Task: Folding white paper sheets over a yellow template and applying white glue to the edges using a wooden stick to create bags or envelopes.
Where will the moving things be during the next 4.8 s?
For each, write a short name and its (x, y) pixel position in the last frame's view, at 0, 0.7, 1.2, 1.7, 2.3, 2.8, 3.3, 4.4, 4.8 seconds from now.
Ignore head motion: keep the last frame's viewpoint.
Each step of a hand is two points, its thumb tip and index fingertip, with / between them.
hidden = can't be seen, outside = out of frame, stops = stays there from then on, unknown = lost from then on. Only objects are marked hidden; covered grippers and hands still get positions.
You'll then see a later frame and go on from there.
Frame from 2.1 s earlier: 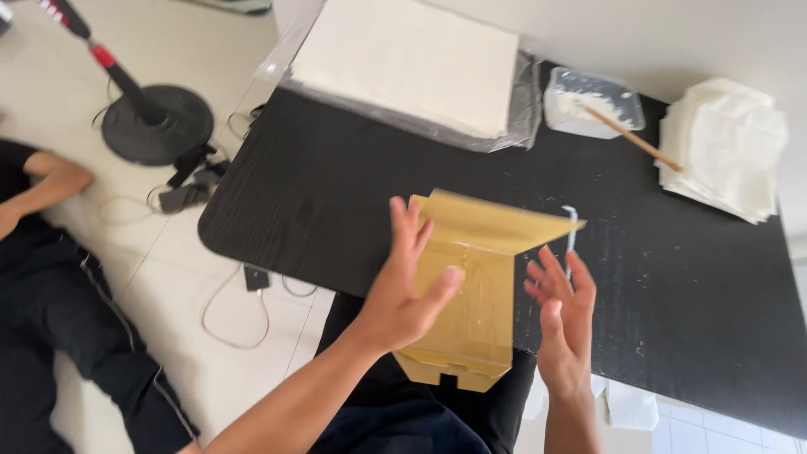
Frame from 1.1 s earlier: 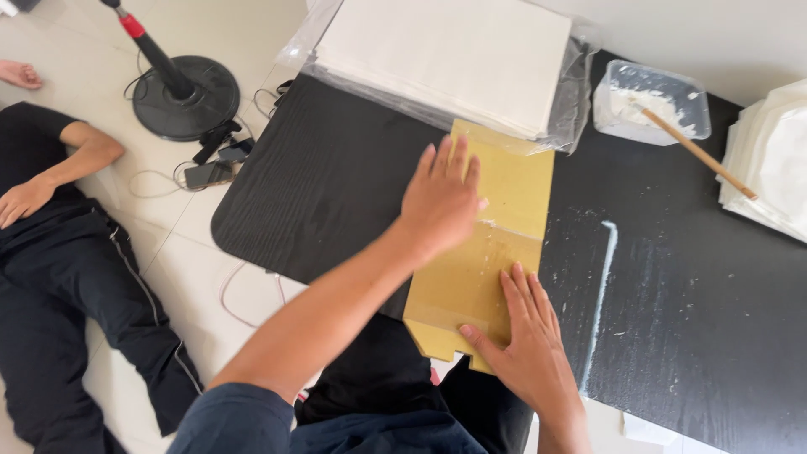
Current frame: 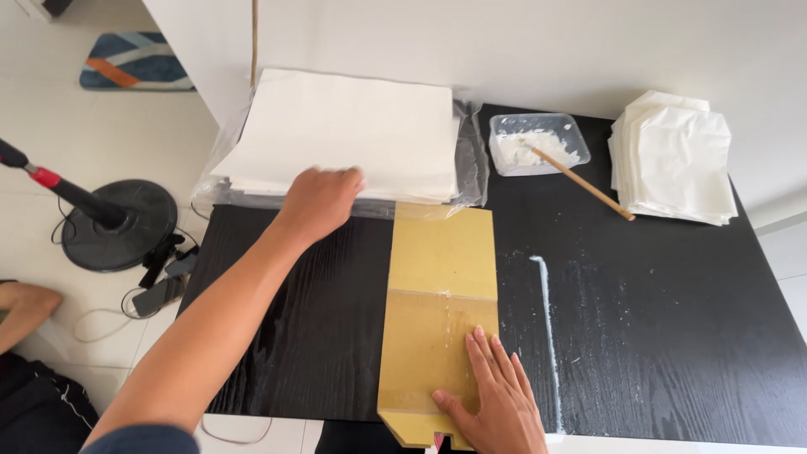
yellow cardboard template: (441, 315) (455, 303) (486, 332) (456, 340) (456, 326) (451, 320) (449, 321) (435, 306) (433, 303)
white paper sheet: (343, 134) (297, 373) (299, 378) (384, 357) (402, 340) (399, 333) (399, 330) stops
left hand: (352, 182)/(341, 198) (262, 381)/(257, 371) (309, 401)/(301, 379) (375, 372)/(355, 319) (381, 369)/(365, 320) (373, 365)/(364, 322) stops
right hand: (434, 391)/(470, 333) (469, 426)/(465, 403) (568, 386)/(552, 373) (490, 412)/(484, 409) (481, 403)/(475, 393) (478, 396)/(472, 388) (478, 393)/(471, 386) (465, 364)/(459, 358) (462, 358)/(457, 349)

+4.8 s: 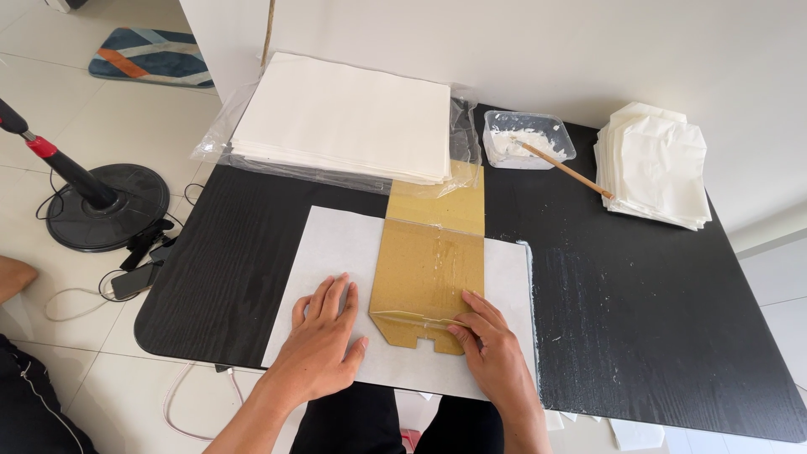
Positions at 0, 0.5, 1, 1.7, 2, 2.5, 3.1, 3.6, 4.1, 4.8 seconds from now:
yellow cardboard template: (432, 251) (430, 250) (459, 252) stops
white paper sheet: (388, 298) (388, 298) (388, 298) (395, 297) (402, 297) (421, 300) (429, 304) stops
left hand: (364, 340)/(354, 290) (362, 339)/(354, 289) (331, 393)/(291, 281) (342, 335)/(296, 279) (335, 300)/(310, 254) (340, 229)/(340, 225) (433, 258)/(397, 233) (441, 267)/(402, 227) (443, 252)/(409, 219) (454, 383)/(403, 281)
right hand: (455, 328)/(450, 322) (451, 326)/(448, 319) (450, 333)/(453, 305) (446, 341)/(454, 303) (448, 339)/(456, 302) (448, 338)/(457, 303) (451, 351)/(451, 329) (459, 346)/(453, 332) stops

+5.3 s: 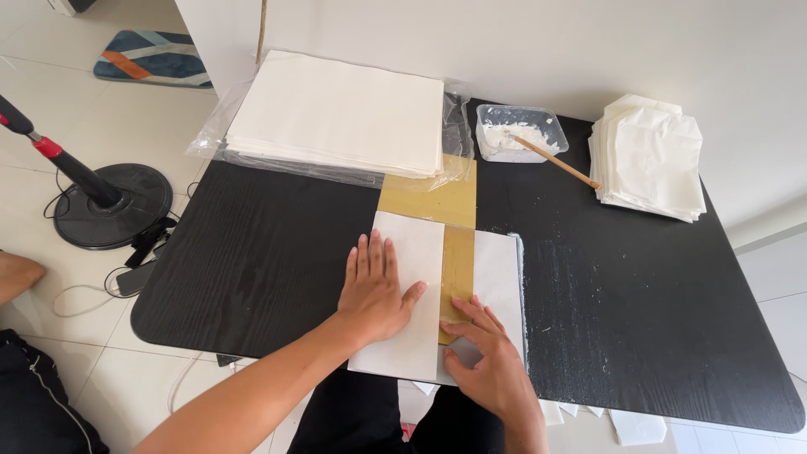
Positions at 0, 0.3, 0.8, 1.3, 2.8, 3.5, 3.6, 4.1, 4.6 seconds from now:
left hand: (422, 281)/(387, 240) (429, 267)/(395, 229) (427, 273)/(406, 232) (434, 278)/(403, 244) (370, 292)/(385, 260) stops

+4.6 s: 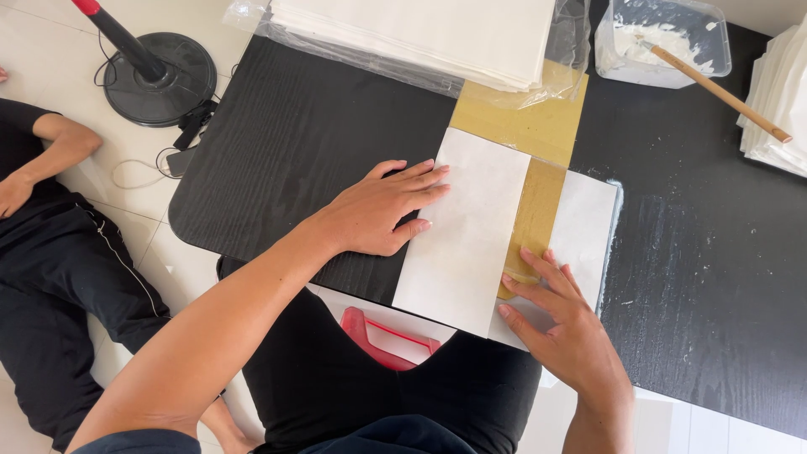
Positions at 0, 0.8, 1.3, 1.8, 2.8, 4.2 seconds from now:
left hand: (426, 223)/(447, 188) (426, 224)/(447, 188) (428, 234)/(452, 198) (423, 313)/(461, 220) (453, 263)/(464, 211) (496, 234)/(504, 181)
right hand: (504, 311)/(499, 284) (504, 311)/(500, 283) (505, 313)/(499, 284) (560, 239)/(589, 195) (589, 250)/(611, 190) (536, 233)/(553, 190)

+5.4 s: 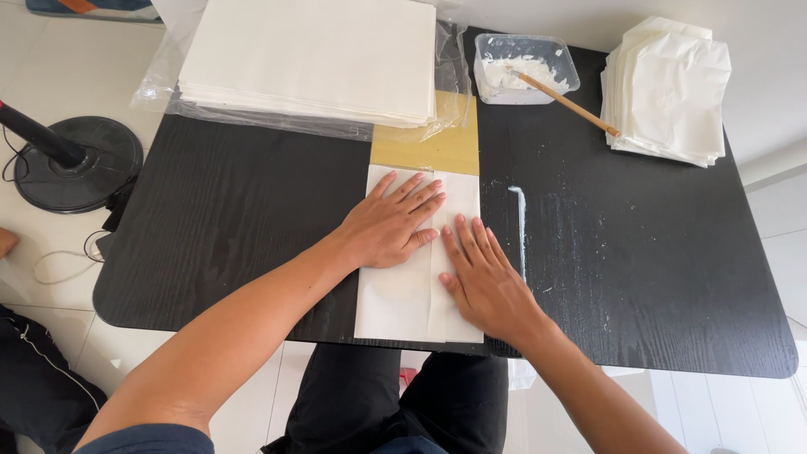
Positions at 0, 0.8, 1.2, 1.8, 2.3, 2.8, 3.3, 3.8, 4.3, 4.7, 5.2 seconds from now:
wooden glue stick: (562, 101) (562, 101) (562, 101) (562, 101) (562, 101) (562, 101) (562, 101) (562, 101) (562, 101) (562, 101) (584, 72)
left hand: (438, 234)/(444, 200) (439, 258)/(444, 195) (438, 259)/(441, 198) (439, 260)/(443, 197) (441, 241)/(436, 177) (428, 243)/(426, 183) (427, 246)/(422, 187) (492, 247)/(506, 212) (488, 234)/(497, 218) (497, 238)/(508, 198) (506, 238)/(513, 193)
right hand: (439, 275)/(443, 231) (468, 344)/(479, 284) (433, 331)/(448, 270) (444, 386)/(453, 323) (443, 341)/(444, 306) (450, 333)/(457, 310) (511, 337)/(516, 316) (680, 206)/(669, 200) (609, 136)/(634, 91) (553, 117)/(573, 74) (566, 75)/(566, 67)

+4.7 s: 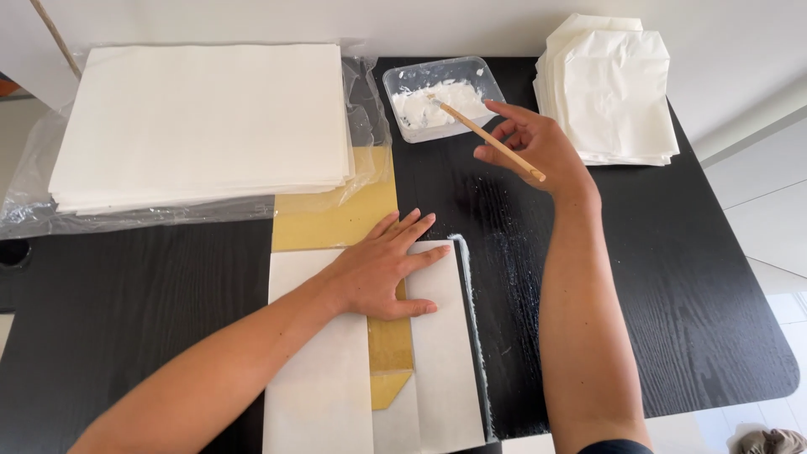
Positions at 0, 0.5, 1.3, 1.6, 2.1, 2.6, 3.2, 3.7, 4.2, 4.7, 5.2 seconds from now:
wooden glue stick: (488, 137) (498, 106) (492, 95) (480, 99) (478, 97) (502, 90) (497, 89) (503, 86) (518, 79) (581, 67) (560, 101)
left hand: (435, 311)/(445, 255) (445, 310)/(450, 247) (374, 320)/(345, 240) (363, 349)/(352, 237) (363, 349)/(355, 237) (362, 352)/(353, 239) (360, 345)/(356, 231) (362, 344)/(358, 232) (364, 347)/(360, 241) (426, 316)/(429, 273) (425, 311)/(433, 274)
right hand: (476, 158)/(490, 104) (479, 111)/(478, 101) (477, 93)/(472, 89) (464, 97)/(458, 94) (469, 98)/(462, 97) (490, 89)/(483, 94) (485, 90)/(479, 93) (490, 85)/(484, 91) (502, 77)/(496, 80) (591, 62)/(566, 71) (533, 109)/(533, 124)

